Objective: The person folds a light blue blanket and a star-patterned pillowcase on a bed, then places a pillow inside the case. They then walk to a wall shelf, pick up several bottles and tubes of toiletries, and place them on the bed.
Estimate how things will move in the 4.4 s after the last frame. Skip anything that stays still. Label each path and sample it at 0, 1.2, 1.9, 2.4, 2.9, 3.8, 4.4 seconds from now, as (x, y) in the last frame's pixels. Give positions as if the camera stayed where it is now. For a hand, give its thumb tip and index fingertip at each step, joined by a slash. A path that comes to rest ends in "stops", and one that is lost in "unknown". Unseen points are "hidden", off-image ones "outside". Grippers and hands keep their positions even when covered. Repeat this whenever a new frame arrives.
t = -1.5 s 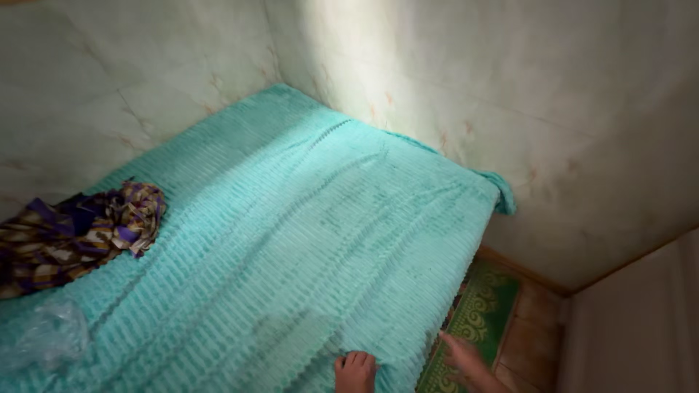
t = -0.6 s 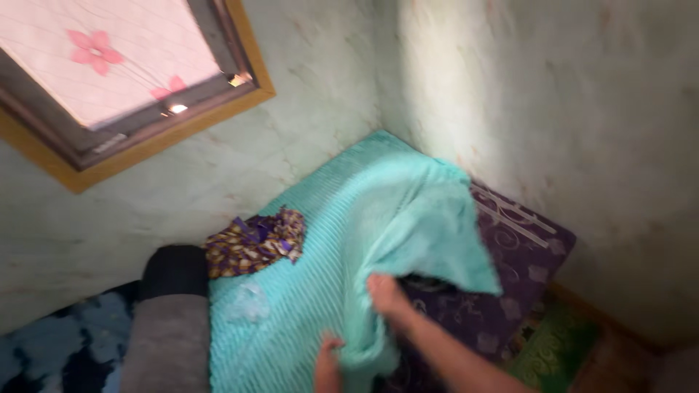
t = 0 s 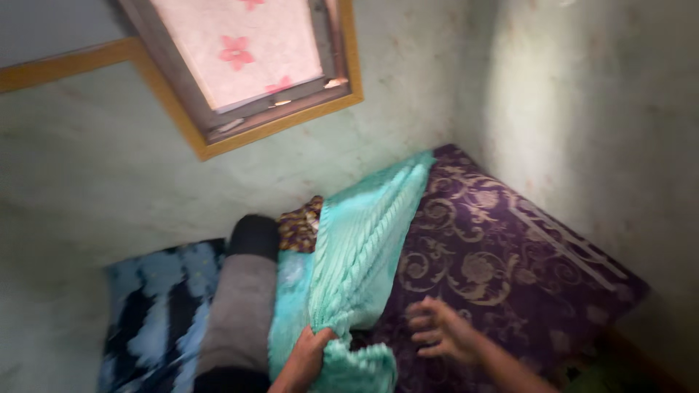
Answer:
turquoise ribbed blanket: (349, 262) (340, 295) (353, 282) (354, 293) (375, 254) (363, 246) (366, 233)
left hand: (332, 341)/(335, 332) (301, 364)/(309, 371) (294, 336)/(273, 327) (348, 298)/(326, 301) (334, 253)/(338, 247) (371, 244)/(347, 231) (342, 262)/(300, 250)
right hand: (432, 297)/(423, 306) (350, 341)/(351, 338) (331, 295)/(324, 293) (412, 255)/(398, 245) (398, 215)/(389, 212) (331, 271)/(304, 249) (351, 189)/(347, 192)

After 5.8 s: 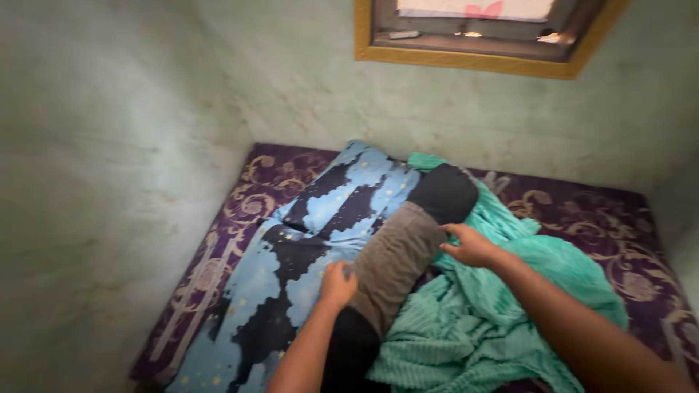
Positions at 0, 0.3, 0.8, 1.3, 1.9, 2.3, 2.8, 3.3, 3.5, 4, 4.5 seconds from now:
grey and black bolster: (393, 267) (393, 268) (410, 258) stops
blue star-patterned pillowcase: (262, 311) (262, 311) (284, 295) (285, 294) (251, 282) (268, 287) (344, 278) (382, 245) (389, 237) (404, 274) (319, 326)
left hand: (353, 275)/(347, 265) (271, 298)/(263, 287) (236, 303)/(229, 293) (221, 333)/(222, 342) (266, 229)/(259, 234) (275, 176)/(286, 191) (256, 231)/(231, 231) (287, 201)/(275, 188) (276, 183)/(257, 165) (277, 164)/(271, 143) (325, 238)/(327, 239)
right hand: (442, 247)/(440, 227) (373, 259)/(371, 237) (289, 295)/(306, 291) (293, 311)/(302, 310) (196, 343)/(242, 265) (323, 231)/(333, 237) (484, 186)/(469, 200) (626, 145)/(588, 156) outside/(643, 144) (648, 193)/(657, 194) (317, 267)/(326, 248)

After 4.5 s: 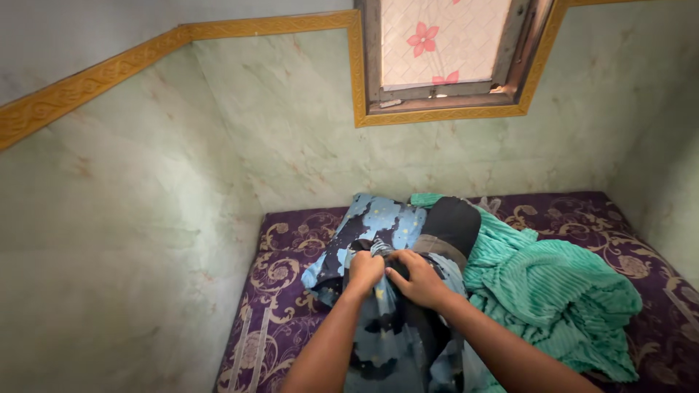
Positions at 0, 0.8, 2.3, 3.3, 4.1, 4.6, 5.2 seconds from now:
blue star-patterned pillowcase: (404, 322) (431, 334) (412, 277) (423, 290) (440, 246) (432, 238) (426, 279)
black pillow with diamond print: hidden (410, 260) (464, 208) (501, 181) (586, 154) (594, 221) (585, 282)
left hand: (376, 259)/(375, 261) (376, 250)/(374, 243) (396, 203)/(396, 212) (352, 249)/(353, 241) (337, 256)/(351, 256) (312, 209)/(329, 200) (199, 241)/(208, 249)
right hand: (388, 274)/(391, 258) (413, 281)/(427, 294) (437, 233)/(445, 206) (610, 122)/(596, 166) outside (572, 197)/(617, 156) (549, 214)/(561, 237)

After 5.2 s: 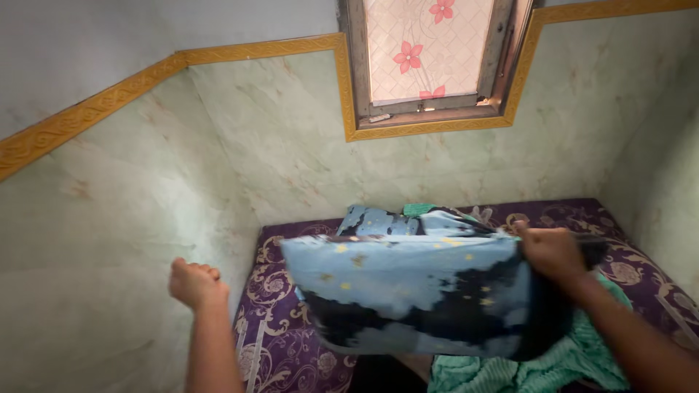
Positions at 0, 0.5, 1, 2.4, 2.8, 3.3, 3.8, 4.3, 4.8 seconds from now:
blue star-patterned pillowcase: (410, 289) (435, 281) (388, 266) (349, 232) (312, 249) (317, 269) (313, 294) (379, 294) (388, 339)
black pillow with diamond print: (557, 289) (587, 297) (548, 281) (452, 267) (430, 244) (440, 209) (472, 199) (449, 194) (447, 226)
left hand: (191, 257)/(200, 265) (327, 239)/(326, 238) (246, 209)/(260, 218) (287, 210)/(299, 209) (246, 237)/(265, 227) (217, 285)/(233, 296) (180, 318)/(189, 335) (364, 333)/(323, 278) (355, 300)/(354, 293)
right hand: (521, 224)/(534, 246) (543, 214)/(554, 237) (522, 209)/(536, 231) (457, 250)/(475, 266) (446, 249)/(422, 267) (444, 203)/(442, 217) (521, 144)/(519, 150) (476, 119)/(478, 134) (399, 251)/(402, 235)

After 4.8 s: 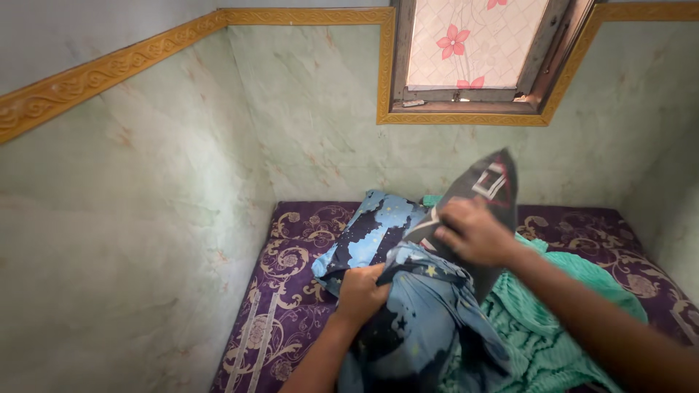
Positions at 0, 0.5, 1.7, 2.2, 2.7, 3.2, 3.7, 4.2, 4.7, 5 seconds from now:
blue star-patterned pillowcase: (426, 322) (383, 343) (323, 283) (256, 311) stops
black pillow with diamond print: (475, 218) (469, 265) (471, 252) (381, 158) (282, 205) stops
blue star-patterned pillowcase: (366, 235) (366, 235) (366, 235) (366, 235) (366, 235) (366, 235) (383, 241) (377, 234) (369, 225) (365, 214)
left hand: (394, 280)/(393, 272) (365, 302)/(370, 293) (255, 259)/(247, 270) (292, 213)/(282, 215) (334, 262)/(329, 263) (342, 263)/(332, 249) (347, 268)/(345, 276) (353, 249)/(352, 255) (374, 179)/(378, 186) (361, 199)/(351, 193)
right hand: (441, 235)/(444, 220) (407, 257)/(413, 254) (485, 199)/(477, 181) (419, 153)/(420, 141) (394, 289)/(397, 289) (387, 277)/(390, 267) (383, 291)/(386, 272) (379, 292)/(387, 262) (407, 221)/(407, 218) (424, 190)/(420, 184)

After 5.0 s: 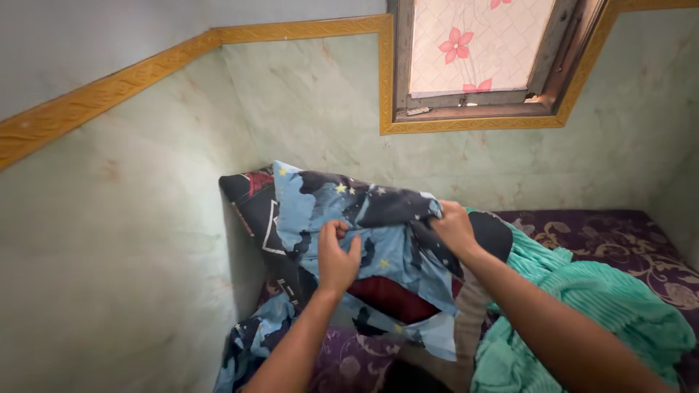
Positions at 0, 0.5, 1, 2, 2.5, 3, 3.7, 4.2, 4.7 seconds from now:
blue star-patterned pillowcase: (366, 251) (417, 309) (448, 337) (438, 339) (410, 350) (402, 355) (426, 361) (400, 355) (417, 289)
maroon pillow: (391, 298) (393, 291) (387, 308) (376, 342) (310, 385) outside (336, 262) (301, 256) (270, 287)
left hand: (359, 234)/(347, 228) (363, 295)/(376, 285) (426, 298)/(394, 253) (344, 304)/(364, 312) (362, 311)/(347, 303) (326, 321)/(311, 338) (184, 165)/(208, 159) (155, 167)/(176, 166) (227, 237)/(186, 220)
right hand: (433, 217)/(428, 211) (454, 216)/(455, 226) (478, 253)/(478, 266) (464, 249)/(502, 234) (430, 243)/(435, 256) (496, 282)/(503, 301) (462, 320)/(450, 338) (440, 291)/(416, 295) (463, 228)/(433, 216)

